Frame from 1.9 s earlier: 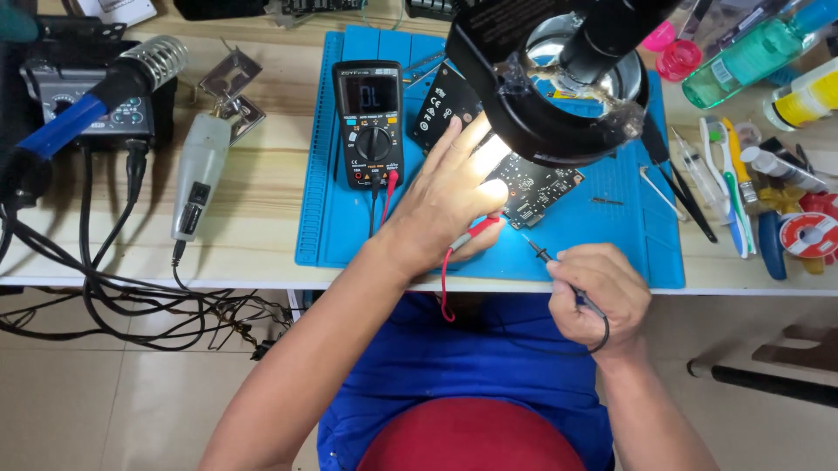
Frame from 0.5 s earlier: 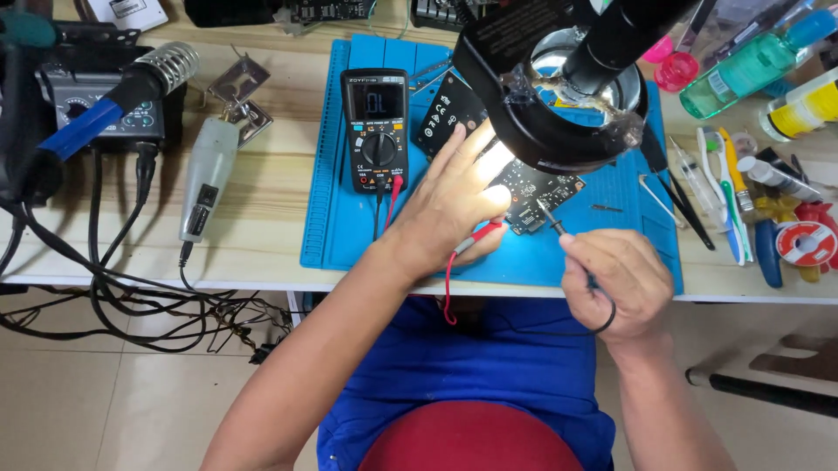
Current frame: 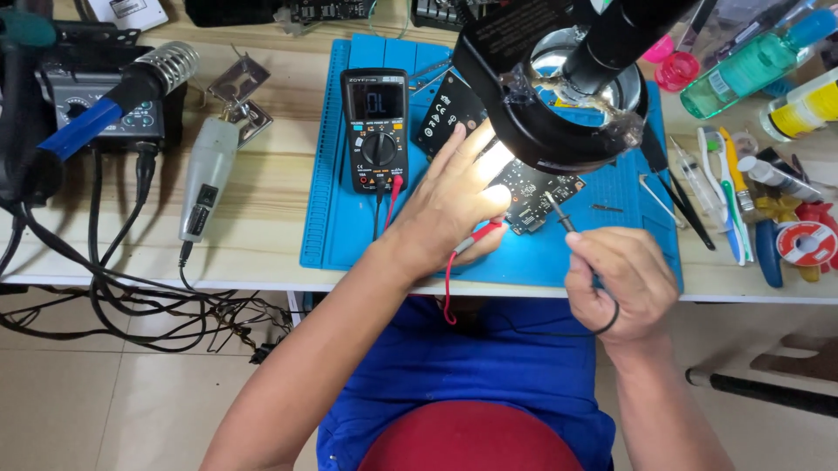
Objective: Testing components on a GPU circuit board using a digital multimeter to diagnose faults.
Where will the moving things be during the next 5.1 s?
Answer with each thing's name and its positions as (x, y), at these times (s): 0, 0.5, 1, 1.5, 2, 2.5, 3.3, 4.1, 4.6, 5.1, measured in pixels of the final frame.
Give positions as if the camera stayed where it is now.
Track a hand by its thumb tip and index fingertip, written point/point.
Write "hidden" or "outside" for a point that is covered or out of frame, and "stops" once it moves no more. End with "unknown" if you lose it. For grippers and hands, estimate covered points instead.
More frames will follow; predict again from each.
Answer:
black and gray multimeter probe: (579, 245) (627, 246) (589, 243) (592, 256) (596, 253) (597, 244) (583, 246) (589, 247) (578, 257) (578, 266)
left hand: (505, 212)/(495, 213) (491, 221)/(482, 225) (511, 217)/(496, 214) (509, 213)/(496, 216) (507, 213)/(494, 213) (508, 215)/(494, 215) (511, 215)/(497, 212) (516, 215)/(501, 211) (508, 214)/(494, 212) (503, 216)/(490, 215)
right hand: (577, 247)/(565, 239) (626, 260)/(625, 238) (577, 251)/(574, 228) (584, 259)/(571, 240) (591, 256)/(578, 239) (588, 253)/(585, 230) (574, 248)/(567, 229) (582, 250)/(574, 231) (570, 255)/(559, 246) (567, 267)/(568, 260)

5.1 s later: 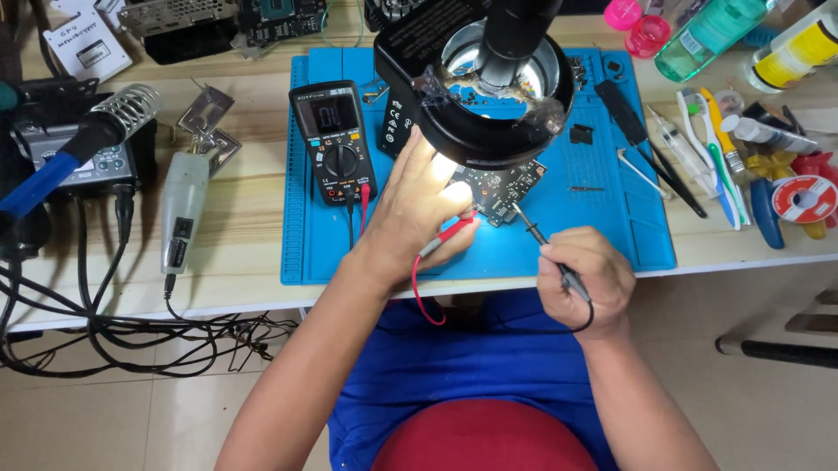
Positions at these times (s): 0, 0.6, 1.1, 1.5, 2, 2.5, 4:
black and gray multimeter probe: (553, 255) (544, 262) (543, 261) (548, 262) (544, 260) (564, 250) (568, 226)
left hand: (475, 212)/(462, 214) (477, 213)/(461, 215) (477, 212)/(462, 213) (477, 214)/(463, 214) (481, 210)/(466, 211) (482, 211)/(468, 210) (457, 223)/(447, 224)
right hand: (541, 257)/(543, 250) (536, 265)/(534, 258) (536, 258)/(536, 257) (541, 259)/(540, 256) (537, 258)/(533, 256) (561, 254)/(559, 246) (570, 223)/(565, 221)

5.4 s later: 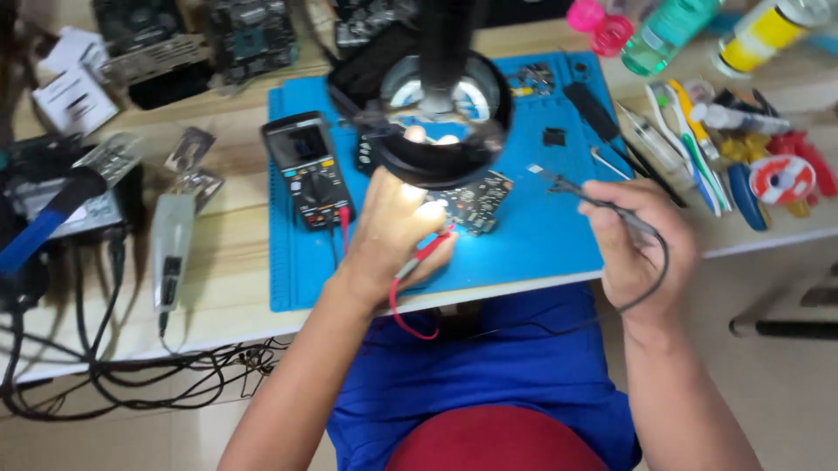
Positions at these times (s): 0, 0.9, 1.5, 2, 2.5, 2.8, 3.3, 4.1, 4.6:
black GPU circuit board: (436, 170) (406, 186) (376, 206) (364, 208) (411, 196) (429, 176) (429, 183) (422, 188) (430, 187)
red multimeter probe: (423, 254) (410, 273) (372, 292) (357, 301) (390, 277) (409, 262) (405, 267) (385, 271) (390, 265)
black and gray multimeter probe: (600, 207) (536, 207) (529, 220) (526, 212) (549, 194) (512, 192) (501, 207) (518, 216) (512, 242)
left hand: (451, 223)/(434, 230) (442, 256)/(423, 255) (412, 290)/(427, 297) (377, 257)/(391, 267) (427, 257)/(415, 211) (443, 245)/(443, 231) (440, 241)/(409, 251) (434, 244)/(425, 253) (440, 241)/(436, 249)
right hand: (603, 209)/(592, 188) (538, 212)/(525, 208) (538, 215)/(517, 222) (538, 205)/(516, 216) (556, 206)/(531, 199) (497, 233)/(500, 203) (476, 236)/(483, 218) (523, 232)/(507, 213) (514, 242)/(499, 238)

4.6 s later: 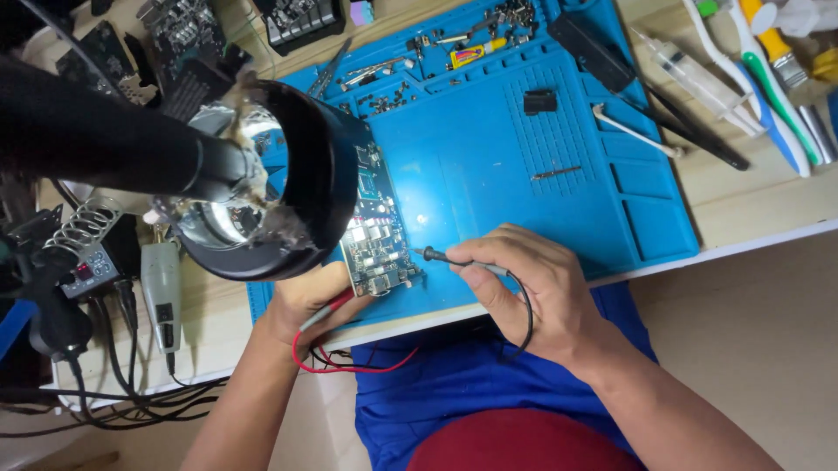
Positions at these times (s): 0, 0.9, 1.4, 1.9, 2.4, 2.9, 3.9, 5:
red multimeter probe: (330, 309) (330, 310) (326, 318) (325, 327) stops
left hand: (389, 267)/(386, 277) (400, 264)/(399, 250) (378, 257)/(378, 248) (364, 283)/(364, 277) (364, 280)/(365, 274) (362, 281)/(365, 276) (361, 283)/(364, 281) (358, 287)/(364, 286)
right hand: (464, 265)/(451, 259) (467, 267)/(454, 263) (469, 276)/(455, 266) stops

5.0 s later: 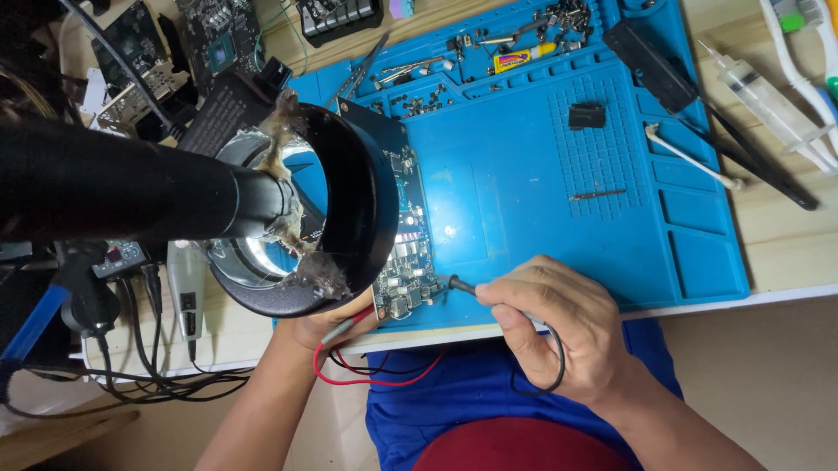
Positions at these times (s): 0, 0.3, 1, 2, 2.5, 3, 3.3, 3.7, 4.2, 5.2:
left hand: (377, 287)/(382, 287) (379, 286)/(385, 287) (381, 284)/(387, 286) (378, 283)/(386, 287) (379, 274)/(391, 279) (381, 279)/(391, 283) (378, 284)/(372, 300) (391, 292)/(378, 294) (404, 288)/(390, 293) (416, 291)/(402, 294)
right hand: (500, 310)/(481, 290) (510, 314)/(488, 291) (502, 320)/(483, 301) (507, 318)/(488, 298) (510, 320)/(488, 305) (511, 317)/(490, 305) (511, 316)/(490, 301) (510, 313)/(488, 295) (498, 304)/(483, 286) (507, 306)/(487, 303)

